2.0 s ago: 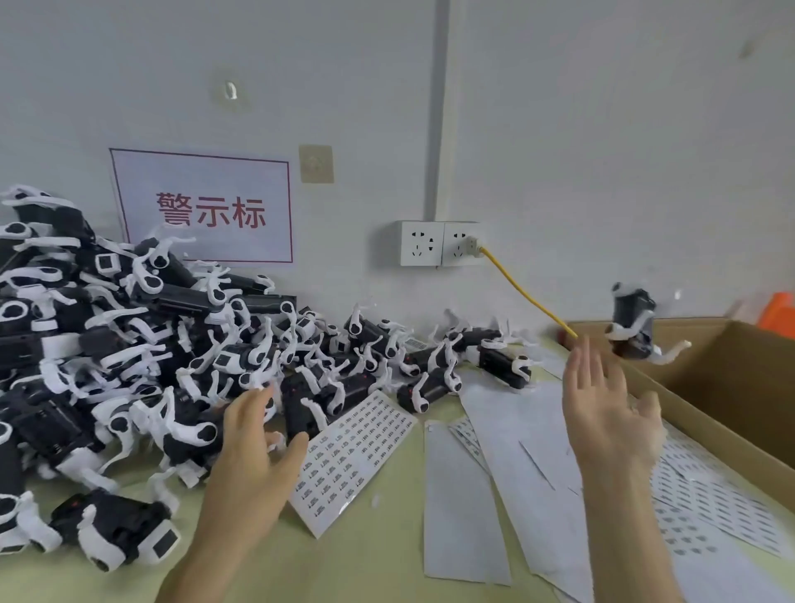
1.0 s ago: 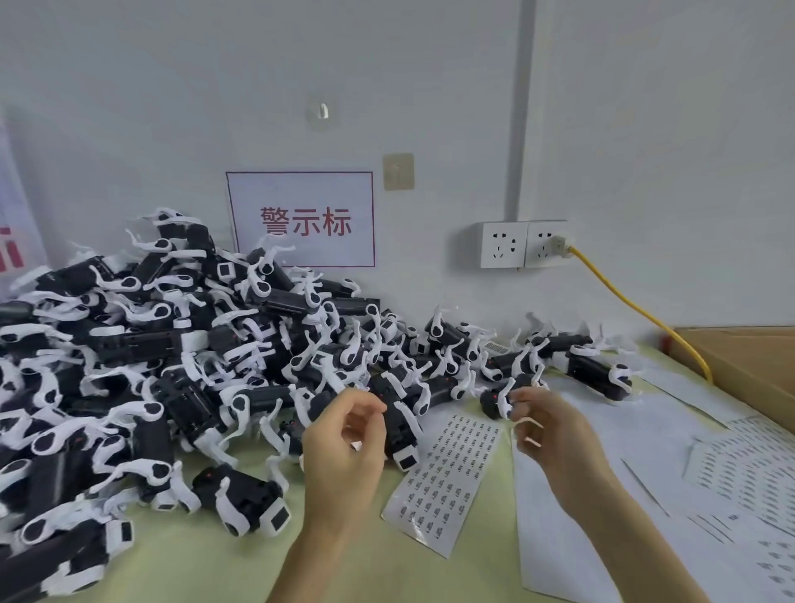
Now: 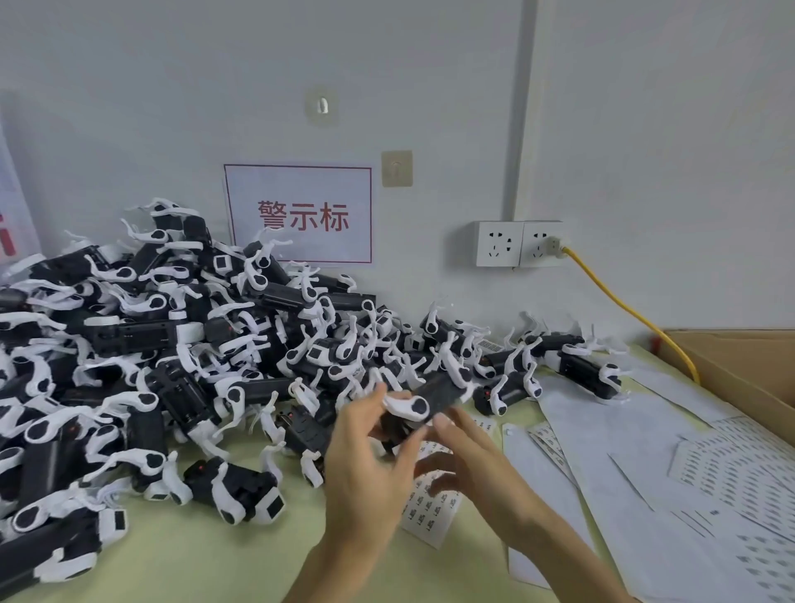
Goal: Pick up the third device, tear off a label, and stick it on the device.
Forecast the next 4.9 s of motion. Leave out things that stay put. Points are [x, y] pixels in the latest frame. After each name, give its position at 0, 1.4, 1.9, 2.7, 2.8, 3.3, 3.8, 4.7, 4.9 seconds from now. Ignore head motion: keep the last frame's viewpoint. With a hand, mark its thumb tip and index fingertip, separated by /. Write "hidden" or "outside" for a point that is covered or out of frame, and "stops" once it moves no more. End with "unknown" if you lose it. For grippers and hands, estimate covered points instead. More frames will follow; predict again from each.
black and white robot dog device: [420, 403] [456, 437] [445, 418] [385, 402] [371, 393] [358, 406] [382, 423] [388, 426] [389, 430]
narrow sheet of small labels: [437, 491] [437, 491] [437, 491] [437, 491] [437, 491] [439, 458] [455, 413] [444, 457] [439, 457]
left hand: [424, 424]/[384, 384] [449, 433]/[460, 408] [433, 416]/[445, 401] [385, 392]/[400, 389] [367, 382]/[384, 384] [387, 403]/[387, 400] [408, 415]/[416, 404] [423, 443]/[409, 420] [428, 450]/[411, 422]
right hand: [424, 419]/[415, 404] [447, 405]/[435, 393] [451, 403]/[426, 383] [436, 428]/[429, 401] [419, 462]/[422, 411] [430, 490]/[418, 446] [452, 424]/[456, 382] [427, 436]/[434, 429] [424, 448]/[432, 448]

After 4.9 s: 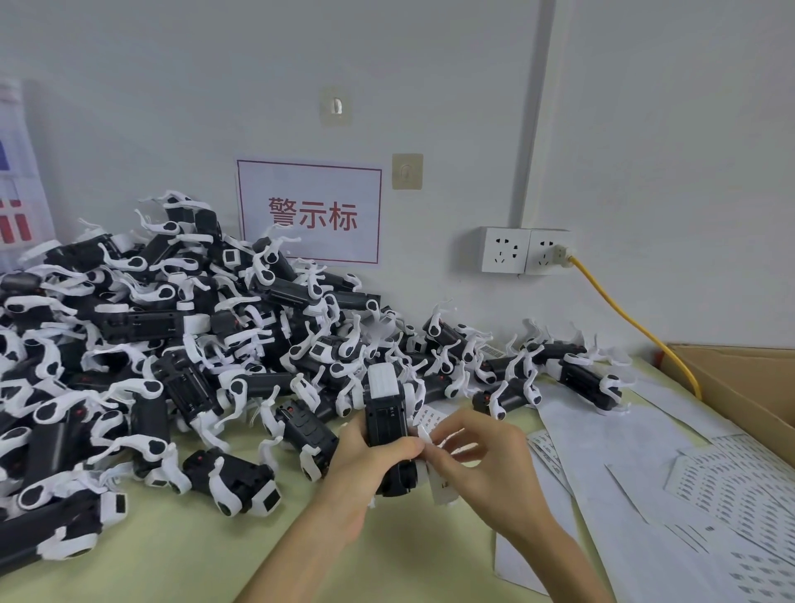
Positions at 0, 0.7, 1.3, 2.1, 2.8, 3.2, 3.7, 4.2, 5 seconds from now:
black and white robot dog device: [388, 429] [347, 399] [373, 419] [379, 416] [399, 418] [384, 410] [425, 384] [406, 400] [370, 384]
narrow sheet of small labels: [436, 458] [445, 439] [429, 508] stops
small white label: hidden hidden hidden [431, 411] [442, 426] hidden hidden hidden [392, 394]
left hand: [425, 450]/[410, 422] [395, 407]/[380, 395] [408, 431]/[404, 417] [420, 430]/[420, 408] [431, 444]/[421, 425] [366, 387]/[410, 400] [405, 401]/[431, 395] [390, 392]/[426, 395] [381, 393]/[414, 404]
right hand: [421, 448]/[429, 449] [458, 424]/[451, 426] [432, 428]/[440, 422] [436, 418]/[435, 428] [437, 429]/[444, 438] [429, 430]/[457, 366] [421, 430]/[491, 357] [425, 450]/[464, 359] [419, 465]/[384, 405]

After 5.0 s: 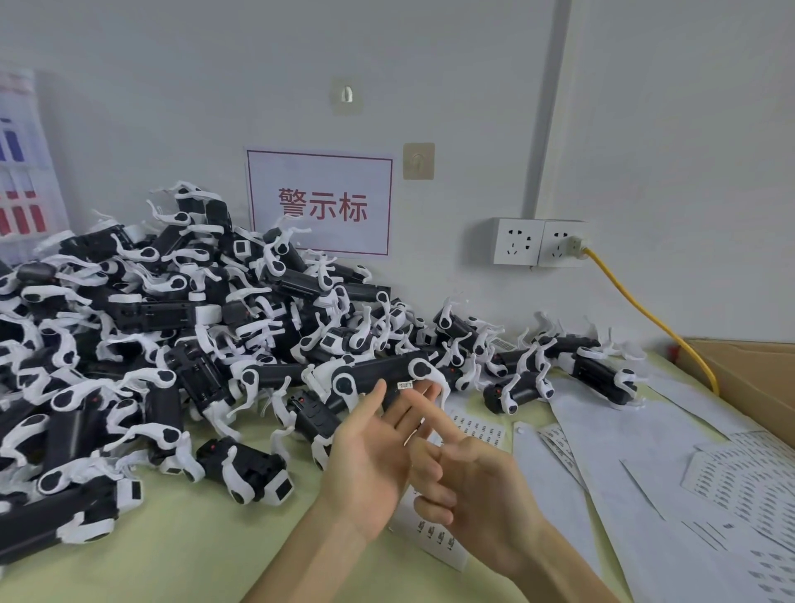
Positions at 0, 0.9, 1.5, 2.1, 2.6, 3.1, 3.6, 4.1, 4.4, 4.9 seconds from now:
black and white robot dog device: [383, 375] [374, 379] [373, 381] [371, 382] [372, 384] [370, 385] [367, 387] [364, 389] [363, 387] [347, 381]
small white label: [405, 385] [401, 386] [402, 388] [397, 391] [397, 392] [393, 394] [389, 396] [385, 397] [386, 394] [373, 385]
left hand: [394, 385]/[428, 396] [403, 385]/[415, 394] [395, 389]/[421, 403] [396, 393]/[417, 402] [390, 392]/[418, 406] [395, 395]/[410, 401] [389, 395]/[405, 405] [383, 395]/[397, 406] [381, 391]/[393, 411] [368, 388]/[377, 396]
right hand: [434, 457]/[397, 396] [440, 440]/[394, 396] [437, 442]/[392, 399] [435, 444]/[387, 403] [437, 447]/[389, 403] [432, 449]/[385, 405] [432, 452]/[382, 407] [434, 444]/[379, 409] [440, 434]/[380, 407] [451, 427]/[393, 403]

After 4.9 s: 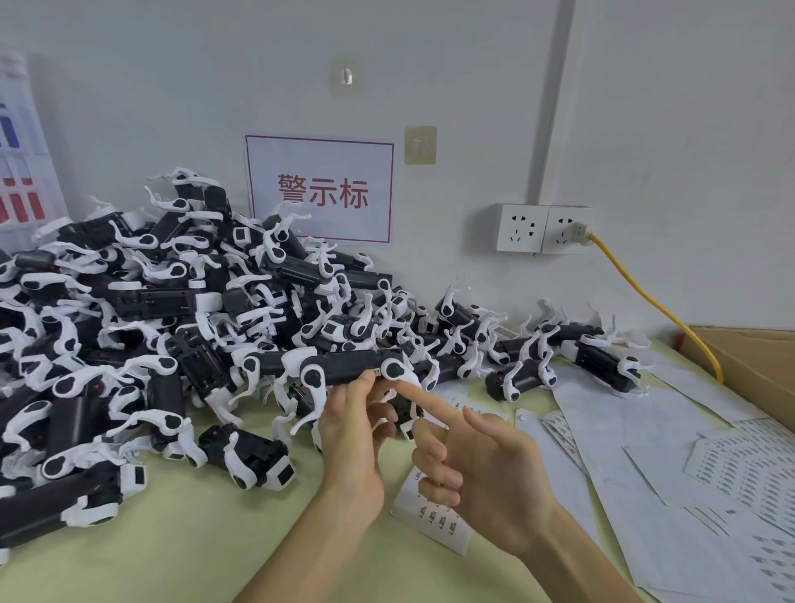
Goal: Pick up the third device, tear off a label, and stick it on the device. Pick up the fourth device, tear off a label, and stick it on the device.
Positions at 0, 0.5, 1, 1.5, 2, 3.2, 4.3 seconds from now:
black and white robot dog device: [348, 367] [383, 367] [397, 363] [406, 367] [396, 375] outside hidden
black and white robot dog device: [307, 404] [307, 404] [307, 404] [307, 404] [307, 404] [307, 404] [397, 418]
small white label: [374, 372] [388, 374] [402, 377] [417, 379] hidden hidden hidden
left hand: [369, 375]/[378, 382] [405, 374]/[405, 415] [393, 361]/[427, 389] [425, 390]/[444, 391] [410, 378]/[426, 390] [439, 423]/[453, 413] [421, 411]/[438, 415]
right hand: [452, 412]/[394, 389] [508, 383]/[471, 370] [438, 409]/[427, 365] [442, 392]/[432, 371] [443, 403]/[425, 377] [648, 373]/[622, 354] [438, 441]/[437, 412]

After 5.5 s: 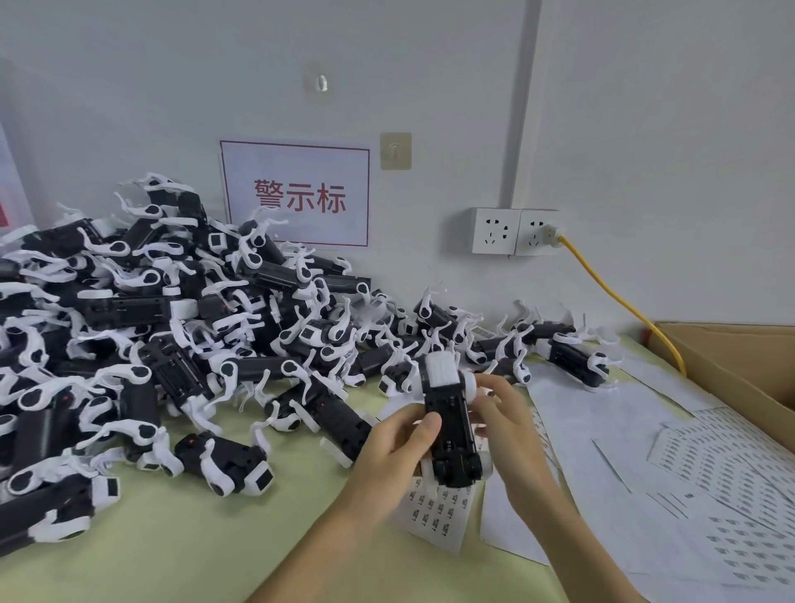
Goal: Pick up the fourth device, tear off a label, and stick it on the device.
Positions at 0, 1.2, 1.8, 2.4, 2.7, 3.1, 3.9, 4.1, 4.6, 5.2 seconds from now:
black and white robot dog device: [450, 423] [440, 414] [404, 393] [405, 405] [402, 400] [406, 403] stops
narrow sheet of small labels: [439, 497] [439, 497] [439, 497] [450, 451] [441, 439] [442, 450] [438, 454] [438, 454] [441, 457] [425, 471]
left hand: [440, 412]/[453, 418] [434, 404]/[457, 402] [418, 397]/[425, 402] [404, 391]/[432, 405] [399, 388]/[424, 403] [410, 397]/[424, 414] [413, 394]/[407, 428] [408, 395]/[406, 427] [409, 397]/[407, 434] [412, 391]/[436, 403]
right hand: [468, 392]/[456, 385] [453, 382]/[439, 410] [424, 465]/[431, 421] [440, 421]/[440, 391] [442, 422]/[426, 420] [435, 421]/[446, 423] [440, 419]/[435, 424] [434, 422]/[433, 427] [449, 420]/[439, 429] [443, 396]/[449, 419]

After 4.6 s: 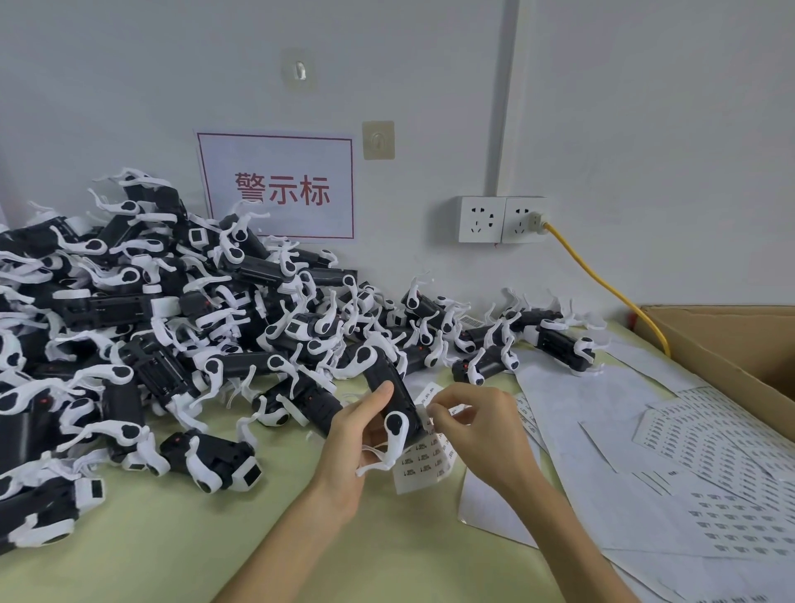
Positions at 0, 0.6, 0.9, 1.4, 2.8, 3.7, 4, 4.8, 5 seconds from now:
black and white robot dog device: [393, 395] [394, 389] [387, 386] [378, 381] [413, 412] [361, 367] [356, 362] [349, 367] [349, 366]
narrow sheet of small labels: [425, 445] [407, 457] stops
small white label: hidden [424, 398] [425, 396] [422, 391] hidden [398, 372] [375, 374] stops
left hand: [395, 387]/[392, 424] [396, 380]/[422, 392] [389, 375]/[416, 382] [377, 367]/[413, 383] [416, 422]/[416, 414] [382, 381]/[385, 379] [360, 368]/[361, 389] [372, 376]/[383, 384] [371, 377]/[380, 385]
right hand: [436, 408]/[426, 418] [429, 385]/[436, 407] [433, 391]/[438, 407] [432, 391]/[443, 410] [430, 400]/[421, 401] [430, 406]/[389, 382] [406, 417]/[369, 384] [407, 410]/[365, 384] [407, 409]/[365, 384]

